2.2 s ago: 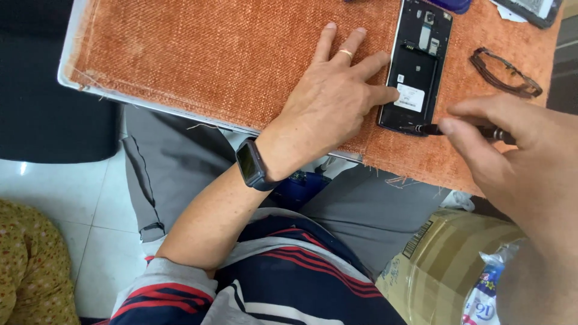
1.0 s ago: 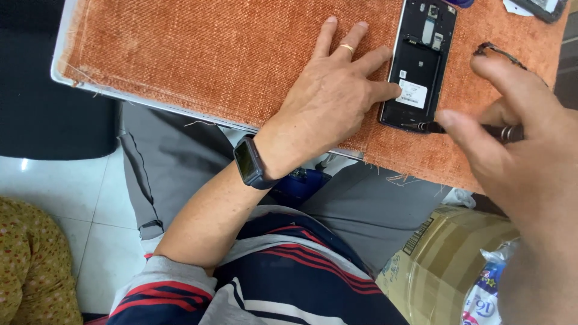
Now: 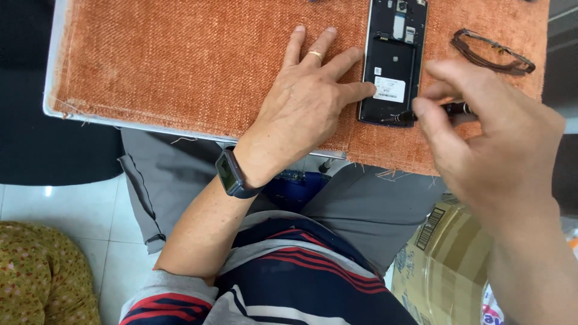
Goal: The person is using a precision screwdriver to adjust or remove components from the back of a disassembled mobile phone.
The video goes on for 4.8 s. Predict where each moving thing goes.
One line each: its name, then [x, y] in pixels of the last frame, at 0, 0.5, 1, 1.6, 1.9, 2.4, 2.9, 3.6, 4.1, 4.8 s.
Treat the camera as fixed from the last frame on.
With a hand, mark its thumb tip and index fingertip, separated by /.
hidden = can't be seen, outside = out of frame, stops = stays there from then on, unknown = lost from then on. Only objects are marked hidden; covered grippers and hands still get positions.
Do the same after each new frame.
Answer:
black precision screwdriver: [438, 111] [439, 108] [447, 109] [443, 110] [453, 107] [453, 98] [489, 117] [492, 113] [441, 128] [421, 119]
left hand: [340, 96]/[374, 91] [340, 95]/[372, 89] [347, 97]/[373, 92] [350, 95]/[370, 91] [367, 113]/[378, 97] [379, 103]/[376, 98] outside/[359, 2] outside [328, 93]/[369, 87] [328, 94]/[363, 86]
right hand: [427, 100]/[431, 63] [421, 107]/[428, 52] [446, 114]/[443, 51] [441, 113]/[440, 51] [452, 106]/[465, 42] [449, 98]/[480, 33] [524, 98]/[541, 84] [519, 108]/[533, 91] [467, 90]/[482, 84] [444, 81]/[455, 76]

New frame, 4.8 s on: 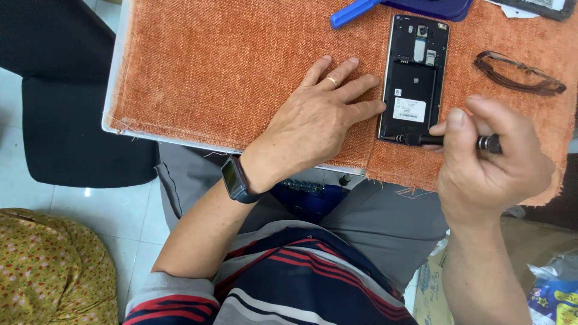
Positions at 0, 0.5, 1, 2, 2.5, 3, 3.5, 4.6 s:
black precision screwdriver: [439, 141] [435, 143] [436, 129] [428, 122] [433, 124] [431, 128] [436, 126] [441, 122]
right hand: [462, 105]/[473, 100] [451, 111]/[462, 107] [410, 119]/[427, 104] [420, 120]/[400, 103] [400, 121]/[403, 76] [419, 131]/[401, 83] [426, 121]/[411, 83] [417, 115]/[418, 82]

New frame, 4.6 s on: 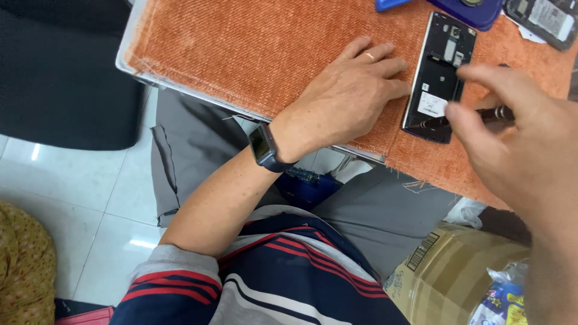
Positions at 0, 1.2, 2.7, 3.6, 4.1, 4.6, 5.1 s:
right hand: [454, 106]/[462, 74] [457, 111]/[454, 70] [455, 110]/[460, 101] [453, 109]/[458, 73] [458, 111]/[458, 78] [463, 121]/[472, 64] [465, 117]/[465, 70]

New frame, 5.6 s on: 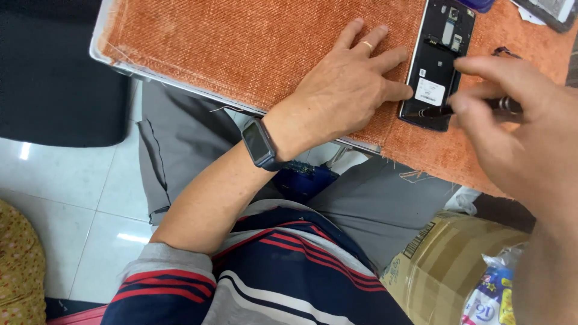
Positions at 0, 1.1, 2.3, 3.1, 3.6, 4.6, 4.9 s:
black precision screwdriver: [464, 108] [469, 113] [472, 109] [461, 98] [473, 101] [459, 108] [458, 110]
left hand: [374, 93]/[408, 96] [387, 97]/[415, 100] [383, 96]/[414, 99] stops
right hand: [458, 101]/[458, 66] [453, 111]/[451, 68] [447, 103]/[471, 45] [452, 102]/[470, 47] [450, 96]/[473, 73] [453, 104]/[454, 61] [452, 106]/[452, 64]

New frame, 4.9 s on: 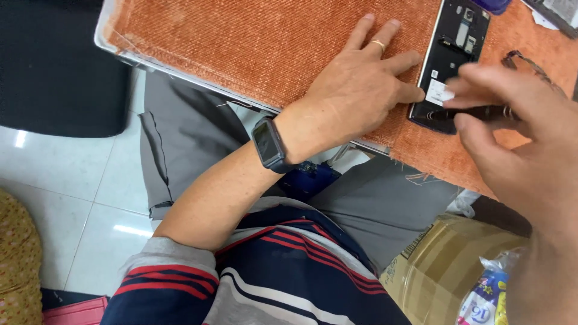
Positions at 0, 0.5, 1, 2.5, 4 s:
black precision screwdriver: [471, 113] [488, 110] [488, 111] [487, 105] [473, 110]
right hand: [465, 109]/[468, 66] [464, 102]/[479, 67] [470, 99]/[473, 76] [464, 99]/[486, 49] [480, 102]/[486, 62]

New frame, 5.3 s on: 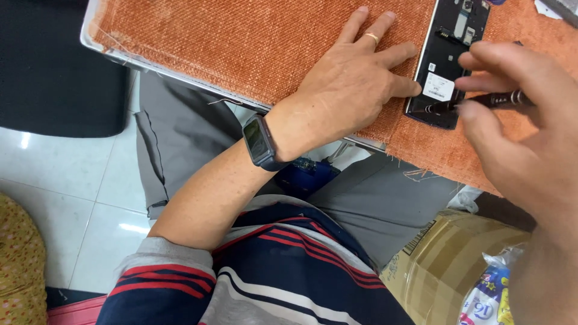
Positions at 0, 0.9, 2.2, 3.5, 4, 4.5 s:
black precision screwdriver: [473, 102] [504, 101] [505, 99] [495, 102] [486, 102] [481, 101]
left hand: [382, 89]/[416, 95] [382, 87]/[420, 92] [380, 77]/[413, 73] [383, 76]/[414, 72] [384, 80]/[416, 76] [376, 92]/[417, 94]
right hand: [473, 104]/[479, 49] [483, 90]/[494, 42] [494, 96]/[511, 36] [487, 98]/[498, 44] [480, 105]/[481, 41] [479, 105]/[483, 42]

